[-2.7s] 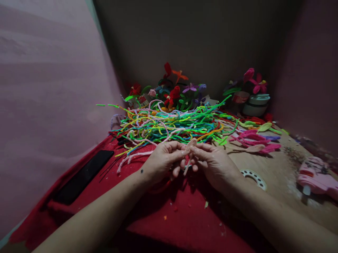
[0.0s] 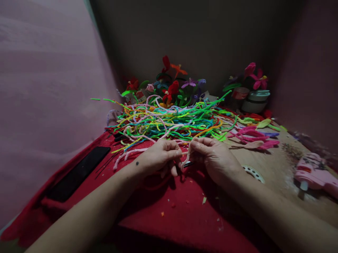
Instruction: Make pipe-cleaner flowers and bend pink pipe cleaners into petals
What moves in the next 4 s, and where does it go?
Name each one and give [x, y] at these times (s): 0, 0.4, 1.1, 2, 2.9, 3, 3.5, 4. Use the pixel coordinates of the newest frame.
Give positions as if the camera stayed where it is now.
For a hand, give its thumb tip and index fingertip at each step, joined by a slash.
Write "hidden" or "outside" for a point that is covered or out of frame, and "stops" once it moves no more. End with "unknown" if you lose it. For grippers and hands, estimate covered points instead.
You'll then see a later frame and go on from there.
peach pipe-cleaner petal: [188, 155] [189, 153] [188, 147] [183, 158] [184, 160] [184, 160] [184, 152] [185, 153]
left hand: [188, 153]/[182, 159] [187, 150]/[187, 147] [187, 149]/[184, 147] [182, 154]/[181, 159] [183, 151]/[182, 157] [183, 150]/[181, 158] [186, 150]/[184, 154] [183, 151]/[180, 158]
right hand: [191, 142]/[193, 147] [189, 143]/[192, 149] [185, 147]/[186, 154] [176, 160]/[187, 173] [180, 163]/[187, 172] [180, 161]/[185, 172] [184, 158]/[191, 167] [186, 159]/[192, 167]

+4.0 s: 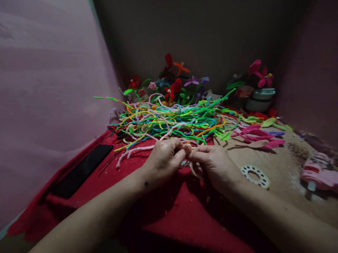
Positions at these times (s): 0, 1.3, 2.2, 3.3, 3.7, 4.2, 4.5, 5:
peach pipe-cleaner petal: [188, 151] [194, 143] [197, 141] [189, 152] [185, 155] [192, 150] [203, 137] [198, 139]
left hand: [186, 149]/[183, 156] [192, 152]/[192, 155] [201, 154]/[199, 157] [193, 153]/[197, 151] [188, 154]/[191, 157] [189, 154]/[184, 161] [170, 134]/[168, 143] [193, 154]/[187, 162]
right hand: [190, 157]/[196, 166] [191, 144]/[192, 154] [197, 140]/[195, 149] [186, 162]/[193, 167] [184, 163]/[190, 169] [188, 152]/[197, 161] [195, 143]/[201, 149] [193, 142]/[195, 147]

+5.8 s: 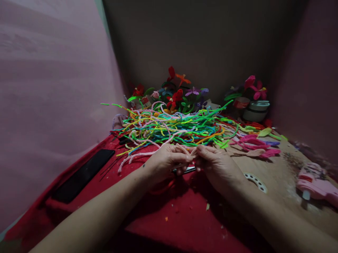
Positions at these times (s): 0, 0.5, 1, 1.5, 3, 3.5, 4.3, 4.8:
peach pipe-cleaner petal: [192, 152] [191, 152] [194, 152] [192, 155] [193, 154] [194, 151] [195, 123] [251, 145]
left hand: [193, 160]/[189, 164] [194, 159]/[189, 165] [191, 159]/[189, 159] [188, 162]/[192, 165] [186, 150]/[191, 176] [191, 160]/[190, 171] [188, 138]/[184, 144] [239, 144]/[232, 152]
right hand: [197, 146]/[193, 156] [195, 149]/[193, 155] [189, 154]/[191, 159] [192, 156]/[196, 164] [191, 157]/[191, 162] [192, 153]/[193, 161] [196, 146]/[195, 155] [181, 180]/[177, 181]

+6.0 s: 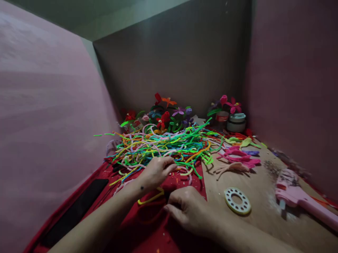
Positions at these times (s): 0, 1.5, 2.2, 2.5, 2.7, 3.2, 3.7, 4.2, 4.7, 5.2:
long pale pink pipe cleaner: hidden [159, 135] [158, 137] [153, 135] [149, 131] [157, 139] [165, 168] [166, 165] [161, 169] [166, 168]
left hand: [177, 165]/[176, 172] [157, 131]/[155, 133] [149, 133]/[148, 136] [143, 131]/[142, 131] [134, 121]/[135, 121] [143, 124]/[145, 124] [149, 148]/[148, 149] [137, 151]/[134, 149] [128, 150]/[126, 149] [130, 147]/[131, 145]
right hand: [169, 208]/[173, 216] [169, 208]/[174, 217] [169, 207]/[174, 215] [168, 208]/[174, 216] [169, 208]/[174, 216] [172, 176]/[170, 169] [187, 157]/[188, 157] [199, 153]/[200, 149] [195, 155]/[193, 157] [199, 152]/[199, 153]

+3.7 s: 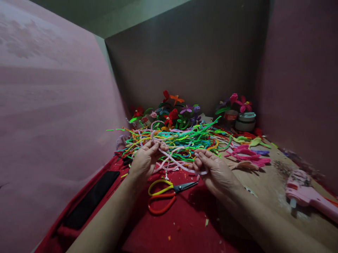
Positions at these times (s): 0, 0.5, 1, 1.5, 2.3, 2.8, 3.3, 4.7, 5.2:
long pale pink pipe cleaner: [175, 162] [175, 160] [170, 163] [176, 162] [160, 148] [226, 159] [181, 138] [178, 174] [180, 171]
left hand: [159, 143]/[159, 144] [147, 145]/[144, 144] [139, 144]/[137, 143] [141, 141]/[142, 140] [172, 153]/[172, 151] [236, 164]/[235, 163] [200, 145]/[199, 143] [175, 169]/[176, 171] [176, 168]/[178, 166]
right hand: [198, 152]/[198, 153] [208, 149]/[209, 145] [204, 151]/[203, 153] [208, 148]/[208, 150] [214, 147]/[208, 148] [182, 185]/[182, 188] [194, 177]/[187, 168] [186, 170]/[185, 173] [187, 168]/[185, 169]

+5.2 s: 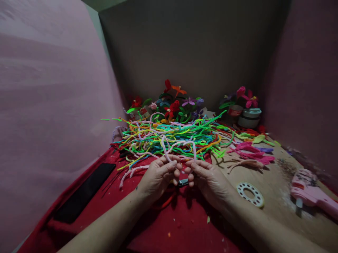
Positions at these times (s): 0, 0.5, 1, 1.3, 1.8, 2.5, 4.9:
long pale pink pipe cleaner: [182, 167] [181, 169] [180, 167] [178, 165] [176, 169] [190, 149] hidden
left hand: [178, 163]/[180, 161] [183, 150]/[183, 151] [174, 145]/[177, 154] [174, 146]/[179, 159] [171, 146]/[174, 154] [172, 147]/[174, 145] [202, 141]/[202, 144]
right hand: [191, 164]/[188, 165] [186, 171]/[183, 174] [185, 171]/[182, 174] [185, 170]/[179, 178] [179, 182]/[179, 195] [191, 163]/[189, 173] [227, 120]/[226, 118]

